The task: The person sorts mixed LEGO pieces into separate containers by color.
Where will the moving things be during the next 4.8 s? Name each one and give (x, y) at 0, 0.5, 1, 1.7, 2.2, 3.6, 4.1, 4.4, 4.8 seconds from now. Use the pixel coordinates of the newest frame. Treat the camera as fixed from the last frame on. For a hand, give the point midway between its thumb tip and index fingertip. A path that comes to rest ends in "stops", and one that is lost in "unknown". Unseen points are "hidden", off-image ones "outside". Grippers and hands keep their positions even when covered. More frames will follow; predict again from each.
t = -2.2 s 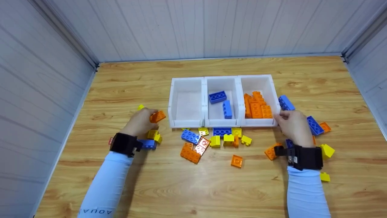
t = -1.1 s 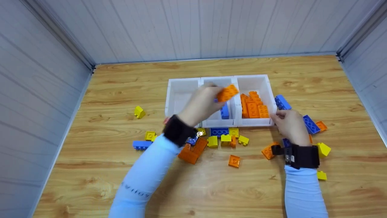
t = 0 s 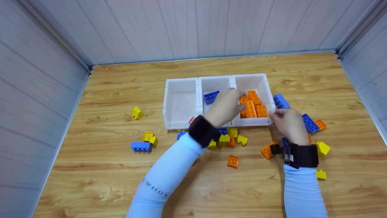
small orange brick: (232, 141) (232, 141) (232, 141) (234, 140) (260, 109) (253, 113) stops
rectangular yellow brick: (224, 140) (224, 140) (224, 140) (224, 140) (224, 140) (226, 140) (190, 112) (180, 111) (175, 113)
left hand: (244, 100) (170, 100) (163, 105) (164, 106) stops
right hand: (268, 111) (268, 111) (272, 110) (230, 141) (259, 109) (217, 141) (185, 116) (177, 111) (192, 102)

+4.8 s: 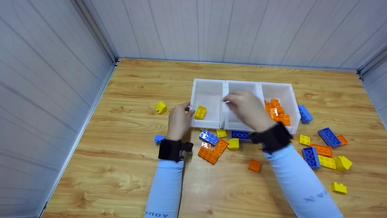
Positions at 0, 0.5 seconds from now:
right hand: (222, 102) (296, 110)

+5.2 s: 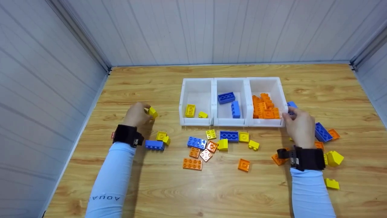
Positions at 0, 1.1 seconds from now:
yellow sloped brick: (152, 113) (196, 95)
left hand: (149, 111) (193, 98)

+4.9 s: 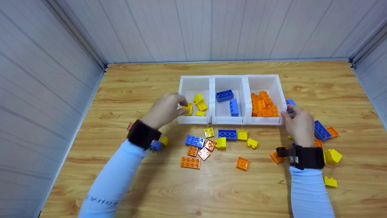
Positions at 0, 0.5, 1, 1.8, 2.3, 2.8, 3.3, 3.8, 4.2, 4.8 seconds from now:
small yellow brick: (164, 141) (165, 141) (172, 129) (199, 107) (194, 109) stops
long narrow blue brick: (155, 146) (155, 146) (155, 146) (155, 146) (155, 146) (155, 146) (157, 144) (163, 129) (200, 106) (229, 108)
left hand: (187, 110) (166, 142) (174, 131) (200, 106) (190, 109) (163, 133) (159, 144) (166, 129) (203, 107) (230, 107)

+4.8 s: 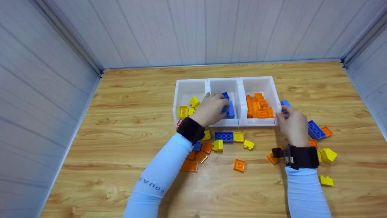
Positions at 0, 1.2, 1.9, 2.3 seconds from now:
long narrow blue brick: (225, 110) (217, 112) stops
left hand: (225, 109) (173, 106) stops
right hand: (277, 108) (276, 104) (221, 137) (221, 137)

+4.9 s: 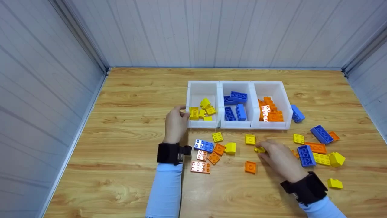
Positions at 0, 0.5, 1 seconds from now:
small yellow brick: (259, 150) (260, 149) (230, 118)
right hand: (255, 149) (256, 148) (226, 119)

